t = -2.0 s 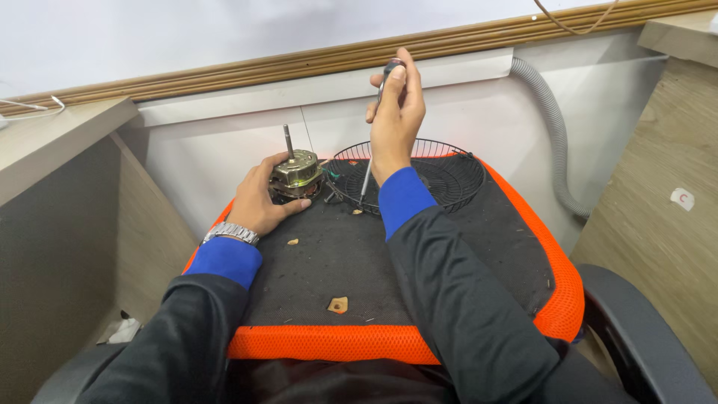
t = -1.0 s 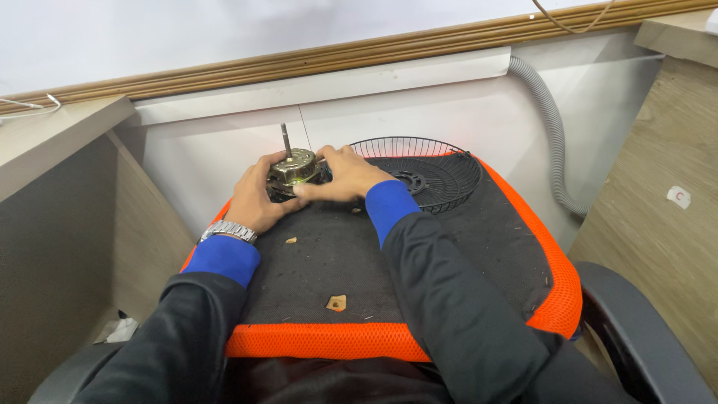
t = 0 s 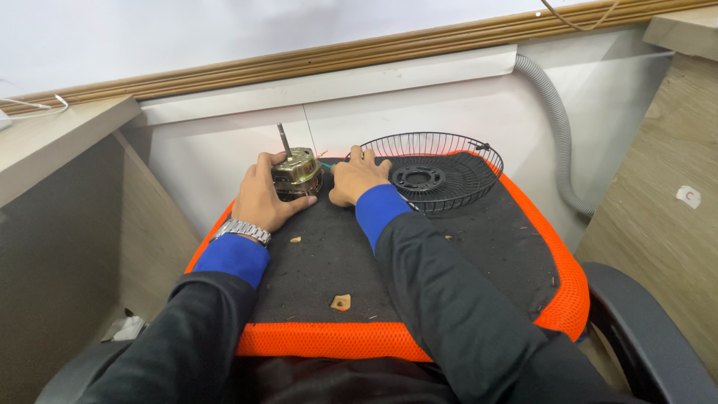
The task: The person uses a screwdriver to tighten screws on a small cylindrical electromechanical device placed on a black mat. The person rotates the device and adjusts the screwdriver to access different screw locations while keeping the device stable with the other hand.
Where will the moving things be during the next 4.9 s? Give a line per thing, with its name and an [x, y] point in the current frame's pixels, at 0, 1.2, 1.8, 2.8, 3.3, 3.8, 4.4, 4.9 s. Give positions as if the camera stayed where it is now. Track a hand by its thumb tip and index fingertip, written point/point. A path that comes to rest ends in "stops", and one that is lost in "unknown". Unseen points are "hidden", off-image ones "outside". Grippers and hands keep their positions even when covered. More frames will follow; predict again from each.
left hand: [314, 202]/[279, 157] [312, 202]/[279, 154] [305, 202]/[281, 151] [305, 184]/[272, 162] [274, 158]/[268, 177] [312, 190]/[263, 146] [321, 196]/[293, 150] [331, 197]/[303, 154]
right hand: [341, 199]/[338, 181] [312, 148]/[319, 147] [307, 154]/[310, 149] [325, 153]/[327, 152] [319, 142]/[323, 141] [317, 147]/[322, 146] [311, 150]/[315, 148] [320, 144]/[321, 144]

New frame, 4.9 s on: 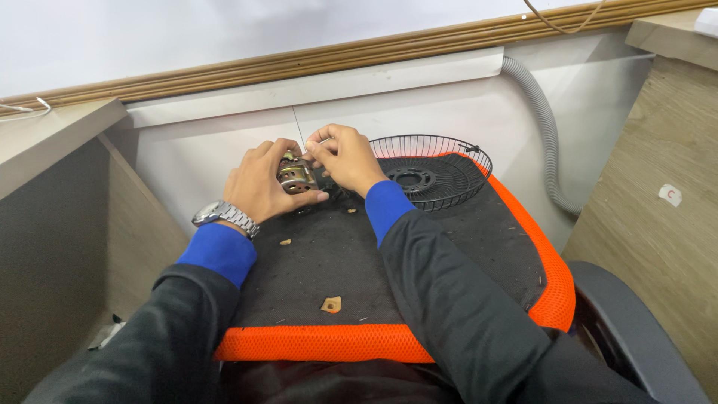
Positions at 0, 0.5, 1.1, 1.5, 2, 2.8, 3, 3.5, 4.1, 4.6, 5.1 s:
left hand: [323, 199]/[294, 156] [325, 196]/[298, 156] [324, 197]/[298, 159] [323, 197]/[297, 157] [320, 194]/[294, 156] [311, 191]/[274, 142] [314, 186]/[288, 149] [308, 188]/[287, 150] [288, 169]/[276, 164] [272, 166]/[268, 159] [270, 168]/[266, 162]
right hand: [311, 146]/[312, 146] [305, 147]/[310, 145] [310, 172]/[310, 162] [306, 173]/[308, 165] [302, 169]/[308, 162] [302, 168]/[296, 153] [303, 167]/[300, 153] [292, 165]/[303, 153] [285, 165]/[299, 154] [339, 189]/[329, 177] [338, 166]/[343, 163]

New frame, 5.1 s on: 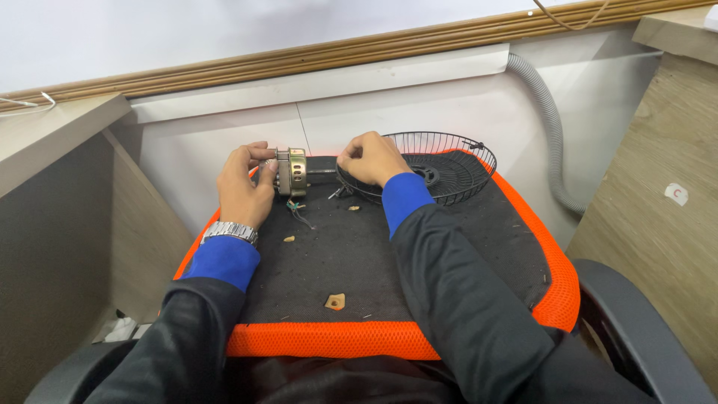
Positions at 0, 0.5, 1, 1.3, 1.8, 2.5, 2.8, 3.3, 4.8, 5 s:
right hand: [340, 163]/[345, 160] [336, 195]/[336, 185] [338, 184]/[336, 175] [330, 198]/[336, 182] [312, 148]/[312, 147] [300, 148]/[297, 140] [295, 142]/[303, 143] [304, 150]/[305, 144] [295, 155]/[296, 151] [299, 156]/[296, 149]

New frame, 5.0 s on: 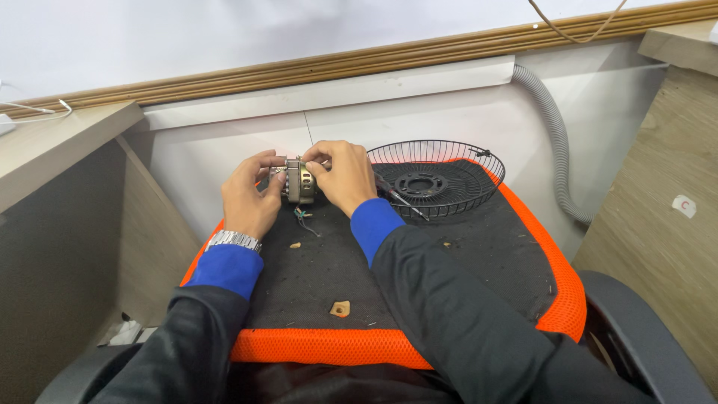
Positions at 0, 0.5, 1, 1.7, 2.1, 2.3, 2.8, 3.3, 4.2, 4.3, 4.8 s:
small metal fan motor: [295, 181] [290, 181] [290, 181] [288, 176] [289, 175] [288, 175] [287, 176] [276, 177] stops
black and red screwdriver: [392, 192] [392, 192] [392, 192] [392, 192] [389, 168] [387, 156] [384, 126] [350, 114] [323, 136] stops
left hand: [281, 177]/[279, 161] [278, 176]/[270, 161] [310, 190]/[271, 167] [313, 181]/[265, 160] [309, 184]/[267, 160] [307, 184]/[266, 160] [306, 184]/[267, 162] [290, 175]/[246, 165] [285, 172]/[239, 167] stops
right hand: [308, 164]/[305, 157] [299, 163]/[301, 152] [303, 164]/[305, 157] [302, 165]/[299, 158] [334, 153]/[336, 141] [364, 179]/[380, 158] [377, 129]/[382, 131] [369, 98]/[399, 83] [338, 123]/[376, 99] [336, 124]/[374, 100] [337, 128]/[374, 111]

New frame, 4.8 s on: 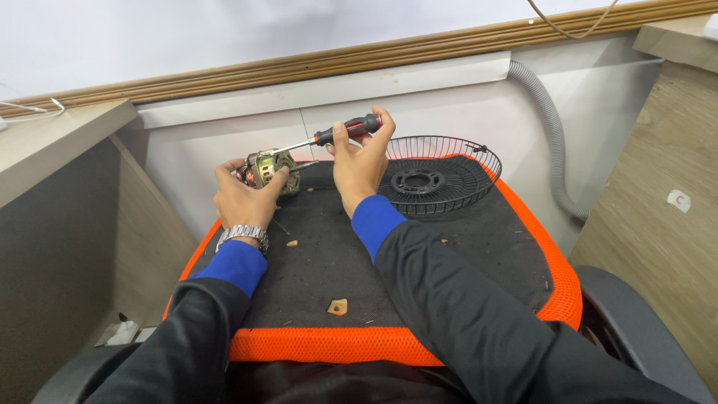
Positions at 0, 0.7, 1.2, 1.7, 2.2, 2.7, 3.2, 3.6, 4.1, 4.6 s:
small metal fan motor: [270, 174] [269, 175] [269, 173] [270, 173] [272, 175] [285, 172] [286, 171] [291, 172] stops
black and red screwdriver: [321, 138] [316, 138] [313, 131] [313, 130] [316, 132] [339, 131] [339, 137] [346, 136] [355, 141] [354, 139]
left hand: [285, 171]/[238, 165] [284, 171]/[237, 166] [284, 171]/[238, 165] [284, 169]/[237, 162] [283, 173]/[244, 165] [288, 181]/[265, 155] [304, 175]/[269, 154] [295, 168]/[262, 164] [296, 170]/[282, 155] [296, 156]/[277, 153]
right hand: [337, 126]/[373, 108] [347, 119]/[366, 98] [342, 107]/[352, 85] [340, 112]/[350, 87] [332, 116]/[357, 88] [355, 116]/[379, 103] [367, 120]/[378, 119] [375, 116]/[385, 116] [386, 123]/[395, 123] [385, 124]/[393, 123]

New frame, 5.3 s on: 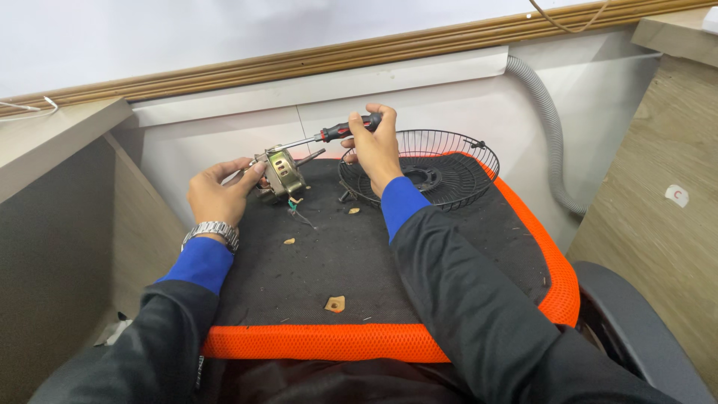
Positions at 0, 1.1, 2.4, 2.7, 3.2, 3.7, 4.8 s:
black and red screwdriver: [326, 135] [313, 167] [318, 172] stops
left hand: [260, 166]/[245, 163] [263, 170]/[263, 169] [273, 178]/[270, 167] [272, 175]/[268, 171] [267, 175]/[259, 175] [264, 171]/[254, 171] [260, 170]/[254, 167]
right hand: [354, 115]/[368, 109] [290, 167]/[298, 158] [297, 170]/[306, 167] [296, 170]/[305, 168] [295, 169]/[305, 173] [294, 175]/[301, 172] [296, 175]/[300, 171]

